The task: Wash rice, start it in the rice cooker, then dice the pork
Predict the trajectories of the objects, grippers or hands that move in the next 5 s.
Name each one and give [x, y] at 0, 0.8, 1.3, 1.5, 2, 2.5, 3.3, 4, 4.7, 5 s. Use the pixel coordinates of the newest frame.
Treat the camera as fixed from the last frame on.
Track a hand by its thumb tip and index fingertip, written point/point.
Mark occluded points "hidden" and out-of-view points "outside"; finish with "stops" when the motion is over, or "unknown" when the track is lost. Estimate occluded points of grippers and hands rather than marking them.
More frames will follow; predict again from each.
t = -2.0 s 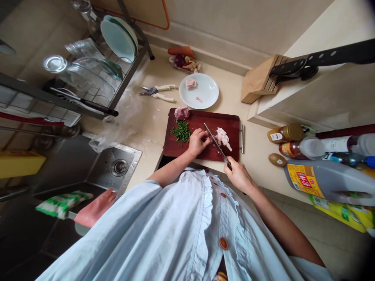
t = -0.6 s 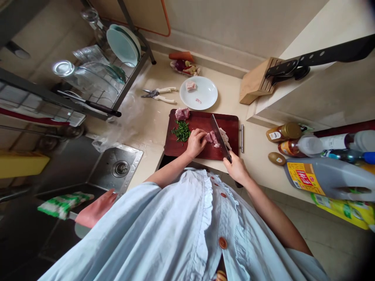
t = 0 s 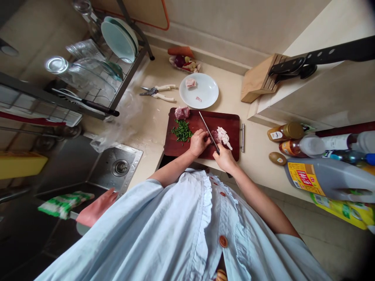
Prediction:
steel cleaver with black handle: [212, 137] [217, 144] [220, 144] [220, 145] [212, 139] [222, 145] [220, 149] [215, 144] [220, 149] [211, 137]
right hand: [216, 155]/[215, 151] [221, 159]/[219, 158] [224, 161]/[223, 161] [224, 162]/[223, 161] [218, 157]/[216, 154] [227, 162]/[225, 160] [225, 163]/[223, 163] [221, 159]/[220, 159] [231, 167]/[227, 165] [219, 155]/[217, 148]

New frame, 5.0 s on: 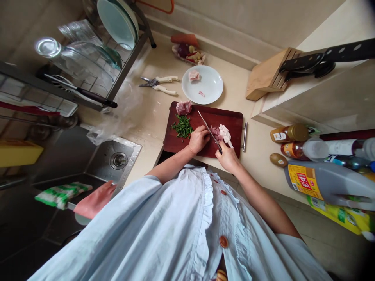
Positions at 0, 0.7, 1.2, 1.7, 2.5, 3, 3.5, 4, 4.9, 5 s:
steel cleaver with black handle: [212, 134] [219, 144] [219, 144] [212, 133] [218, 145] [224, 139] [228, 146] [222, 135] [230, 141] [230, 145]
lean pink pork pieces: [214, 133] [216, 134] [216, 134] [215, 133] [216, 134] [213, 134] [220, 140] [218, 138] stops
left hand: [209, 135]/[211, 135] [209, 134]/[211, 135] [208, 135]/[209, 136] [208, 134]/[209, 135] [208, 136]/[210, 137] [211, 135]/[212, 135] [218, 136]/[218, 137] [217, 136]/[217, 138] [215, 129]/[215, 131] [215, 133]/[214, 133]
right hand: [219, 154]/[218, 146] [223, 159]/[221, 157] [225, 163]/[223, 161] [217, 151]/[216, 149] [225, 163]/[223, 162] [229, 156]/[227, 152] [233, 164]/[231, 164] [226, 154]/[223, 150] [234, 162]/[233, 163] [232, 164]/[233, 165]

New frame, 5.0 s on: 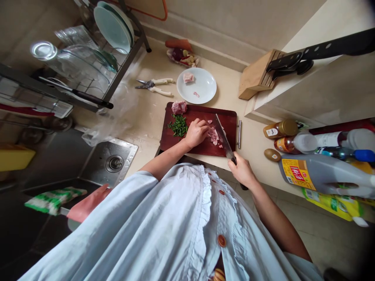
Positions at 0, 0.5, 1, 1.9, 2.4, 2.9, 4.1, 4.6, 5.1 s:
steel cleaver with black handle: [225, 140] [217, 136] [218, 133] [220, 137] [212, 140] [218, 138] hidden [230, 139] [228, 137]
lean pink pork pieces: [213, 134] [212, 136] [209, 133] [210, 133] [197, 123] [206, 133] [211, 131] [210, 135] [206, 136]
left hand: [210, 130]/[210, 131] [210, 133]/[209, 134] [206, 130]/[206, 129] [205, 131]/[209, 127] [196, 120]/[195, 116] [202, 133]/[202, 134] [204, 126]/[208, 124] [210, 139]/[211, 138] [202, 126]/[203, 124]
right hand: [228, 159]/[229, 160] [220, 151]/[218, 150] [221, 150]/[218, 146] [224, 155]/[224, 156] [218, 158]/[218, 158] [222, 156]/[222, 157] unknown

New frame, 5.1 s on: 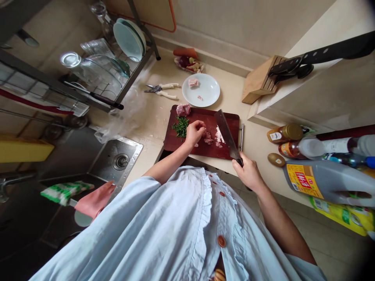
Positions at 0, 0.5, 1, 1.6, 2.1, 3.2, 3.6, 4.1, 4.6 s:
steel cleaver with black handle: [229, 139] [229, 149] [230, 151] [226, 154] [222, 151] [218, 140] [219, 140] [230, 142] [233, 149]
left hand: [203, 127]/[205, 126] [220, 135]/[220, 136] [213, 124]/[213, 126] [208, 126]/[207, 129] [208, 127]/[207, 129] [225, 126]/[225, 128] [227, 132]/[229, 132] [209, 110]/[213, 110] [221, 145]/[219, 148]
right hand: [233, 160]/[233, 158] [244, 163]/[239, 152] [251, 168]/[245, 156] [248, 172]/[241, 160] [242, 169]/[236, 157] [232, 150]/[230, 146] [233, 148]/[230, 145] [245, 162]/[242, 152] unknown

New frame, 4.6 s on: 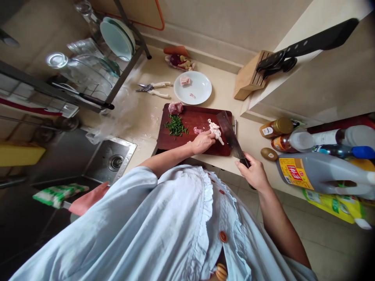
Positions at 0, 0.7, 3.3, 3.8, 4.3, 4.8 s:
steel cleaver with black handle: [225, 145] [230, 154] [216, 127] [213, 142] [222, 139] [234, 139]
lean pink pork pieces: [199, 131] [211, 136] [187, 94] stops
left hand: [214, 141]/[212, 145] [206, 137]/[206, 135] [190, 99]/[191, 99] [172, 110]/[177, 105] [178, 106]/[179, 102] [200, 137]/[203, 138]

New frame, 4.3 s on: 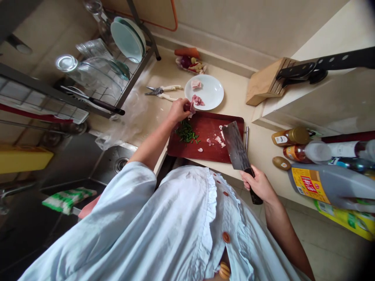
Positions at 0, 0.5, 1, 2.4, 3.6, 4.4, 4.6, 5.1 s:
steel cleaver with black handle: [237, 149] [250, 150] [243, 152] [227, 148] [227, 149] [227, 149] [226, 150] [223, 162]
thick chunk of marbled pork: [189, 108] [191, 113] [191, 113] [217, 146] [217, 142] [211, 144] stops
left hand: [190, 112]/[191, 108] [212, 145]/[215, 145] [202, 96]/[206, 94] [219, 150]/[220, 147] [214, 142]/[218, 141] [212, 150]/[210, 140] [210, 147]/[209, 146] [211, 147]/[210, 146]
right hand: [239, 171]/[243, 173] [249, 174]/[253, 177] [242, 175]/[244, 177] [231, 167]/[229, 161] [232, 167]/[229, 160] [232, 168]/[230, 160] [232, 171]/[230, 161] [233, 181]/[229, 172]

